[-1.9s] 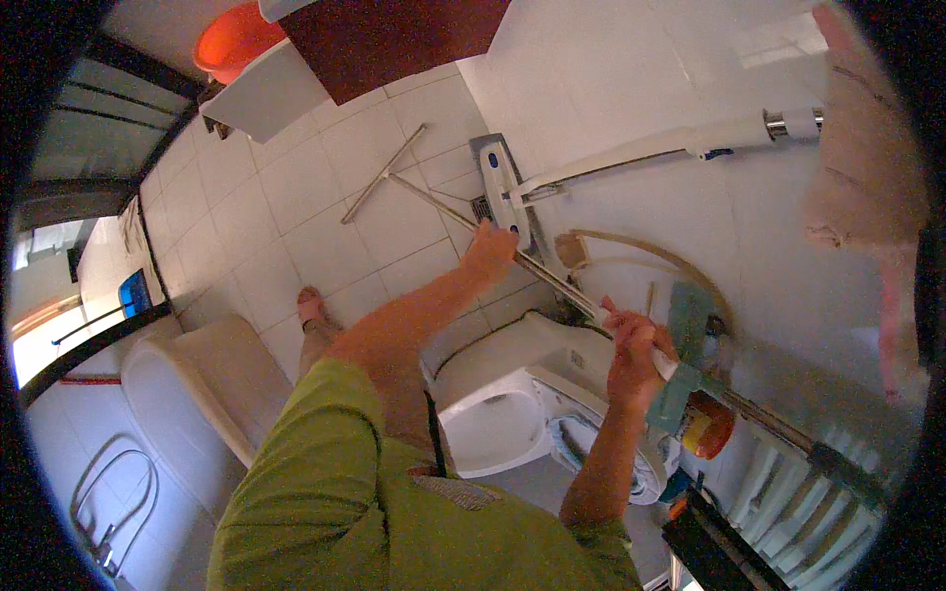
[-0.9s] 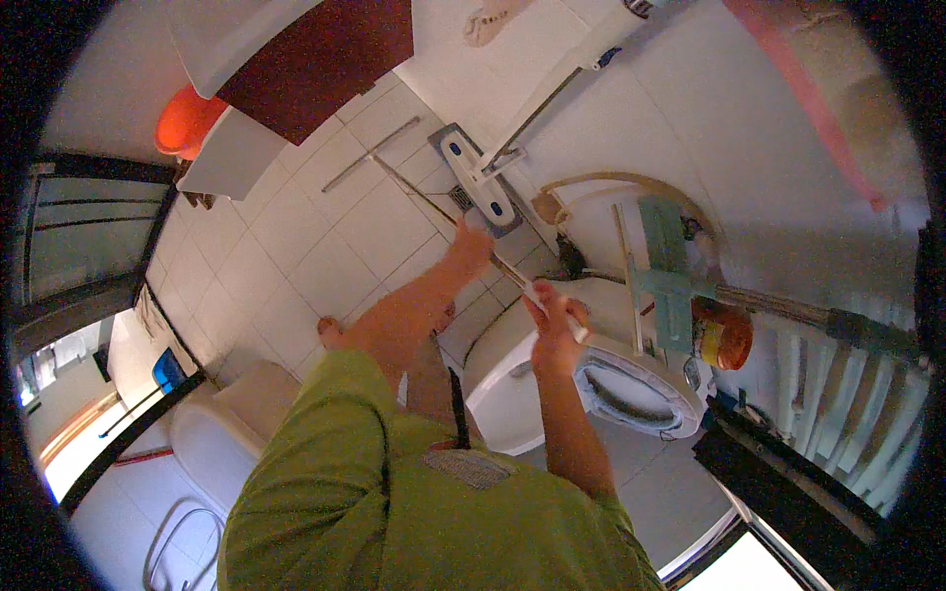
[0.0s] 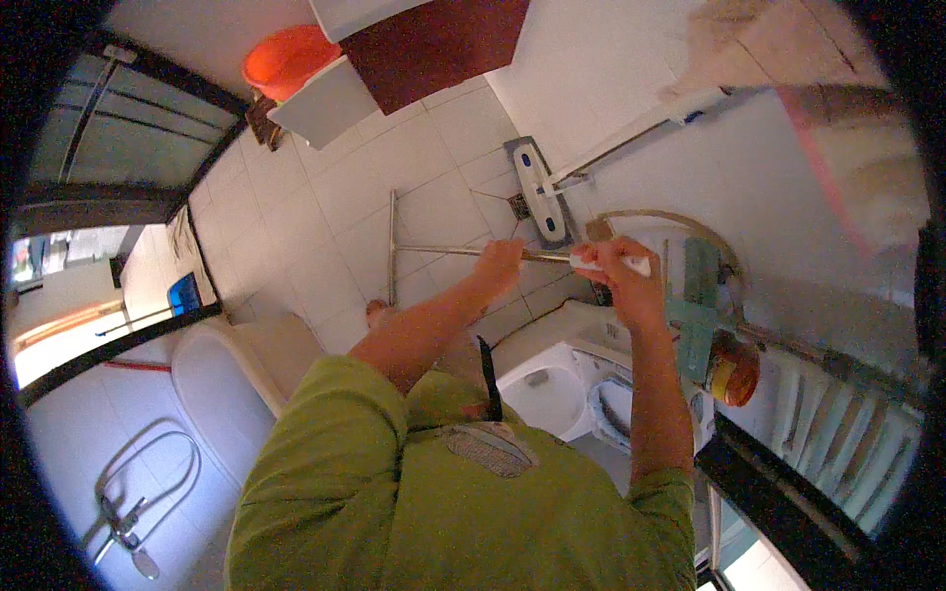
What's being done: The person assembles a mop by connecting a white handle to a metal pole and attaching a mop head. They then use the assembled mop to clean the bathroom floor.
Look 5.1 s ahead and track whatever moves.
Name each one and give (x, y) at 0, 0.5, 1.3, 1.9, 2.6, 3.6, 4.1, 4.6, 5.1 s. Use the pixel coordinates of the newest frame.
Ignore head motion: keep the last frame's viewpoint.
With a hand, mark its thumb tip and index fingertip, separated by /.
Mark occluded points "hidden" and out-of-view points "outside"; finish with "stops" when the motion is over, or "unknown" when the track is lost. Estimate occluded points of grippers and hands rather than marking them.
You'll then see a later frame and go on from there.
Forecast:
metal floor squeegee with white grip: (510, 254) (602, 229) (559, 244) (502, 323) (488, 336) (489, 324) (501, 288) (552, 291) (594, 283)
left hand: (522, 263)/(519, 251) (620, 244)/(624, 232) (573, 265)/(576, 262) (522, 378)/(515, 375) (487, 372)/(489, 371) (494, 367)/(497, 365) (528, 311)/(525, 306) (581, 320)/(585, 315) (609, 297)/(613, 290)
right hand: (604, 248)/(596, 256) (723, 202)/(721, 216) (659, 309)/(650, 307) (553, 461)/(540, 456) (490, 458)/(486, 453) (509, 460)/(503, 460) (616, 363)/(603, 366) (691, 369)/(673, 390) (732, 309)/(724, 323)

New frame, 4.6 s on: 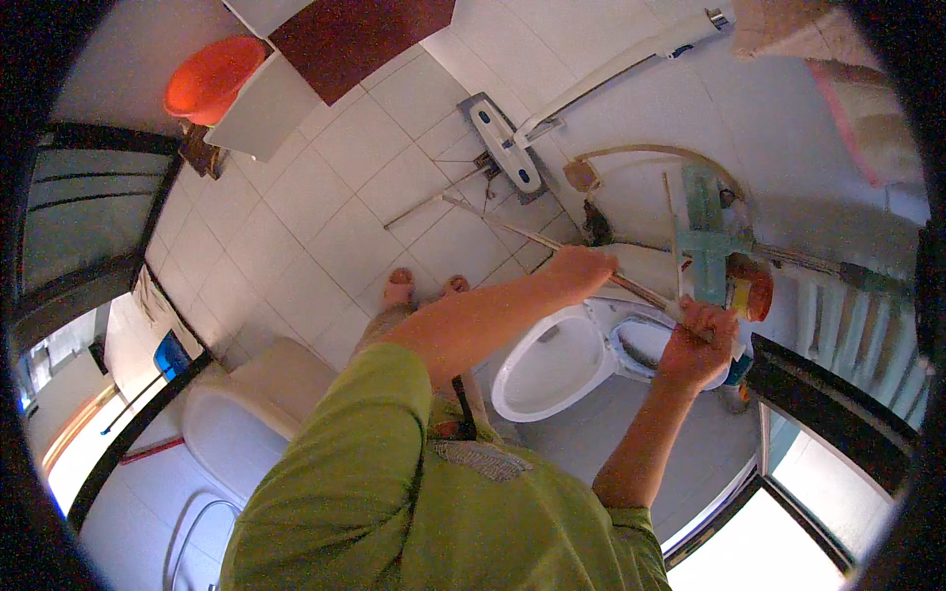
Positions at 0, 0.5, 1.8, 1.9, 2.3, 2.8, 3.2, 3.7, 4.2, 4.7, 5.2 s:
metal floor squeegee with white grip: (569, 253) (609, 236) (649, 232) (647, 231) (657, 222) (617, 206) (615, 207) (570, 117) outside (459, 4) (431, 119)
left hand: (598, 274)/(600, 268) (621, 245)/(622, 237) (445, 317)/(437, 296) (448, 311)/(438, 290) (441, 304)/(434, 288) (417, 296)/(412, 278) (418, 326)/(412, 310) (391, 295)/(385, 282) (383, 286)/(387, 278) (422, 292)/(416, 280) (448, 284)/(444, 275)
right hand: (730, 310)/(716, 333) (753, 244)/(748, 258) (794, 229)/(784, 248) (789, 223)/(782, 242) (732, 195)/(724, 207) (657, 172)/(649, 183) (692, 170)/(690, 180) (659, 80)/(645, 96) outside outside (488, 238)/(489, 245)

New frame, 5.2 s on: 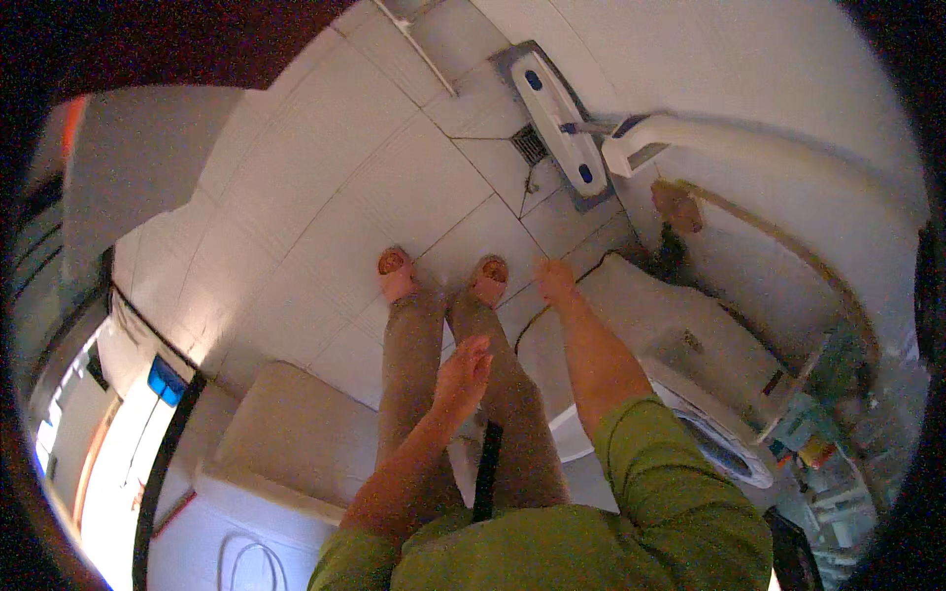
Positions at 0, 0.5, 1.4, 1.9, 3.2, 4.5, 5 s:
small dark clump of hair: (529, 185) (529, 185) (509, 173) (510, 181) (503, 176) (530, 284) (548, 504)
left hand: (485, 357)/(480, 342) (478, 333)/(477, 313) (459, 310)/(456, 293) (463, 310)/(462, 292) (465, 313)/(463, 293) (469, 347)/(467, 326) (468, 464)/(470, 442)
right hand: (538, 263)/(537, 269) (519, 203)/(551, 191) (502, 196)/(512, 171) (515, 203)/(524, 176) (500, 187)/(506, 173) (527, 273)/(525, 258) (525, 428)/(522, 415)

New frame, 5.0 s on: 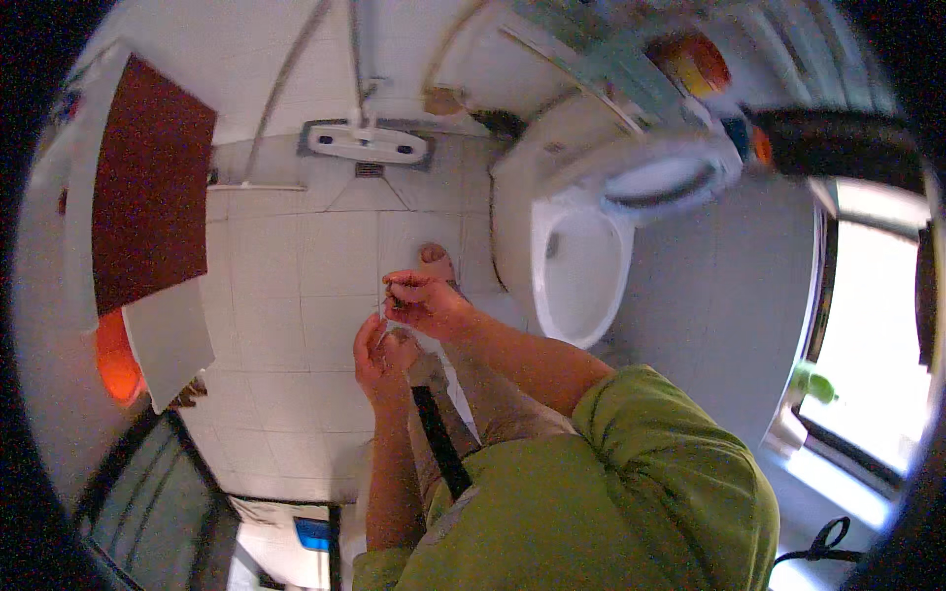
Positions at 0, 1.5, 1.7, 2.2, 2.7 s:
small dark clump of hair: (393, 297) (555, 424) (551, 420) hidden hidden
round grey trash bin lid: hidden (597, 378) (598, 380) (622, 390) (626, 415)
left hand: (392, 338)/(373, 319) (561, 385)/(558, 384) (568, 393)/(563, 384) (599, 422)/(596, 404) (539, 434)/(535, 420)
right hand: (398, 287)/(391, 282) (560, 425)/(560, 421) (557, 420)/(556, 417) (582, 418)/(581, 414) (584, 459)/(583, 456)

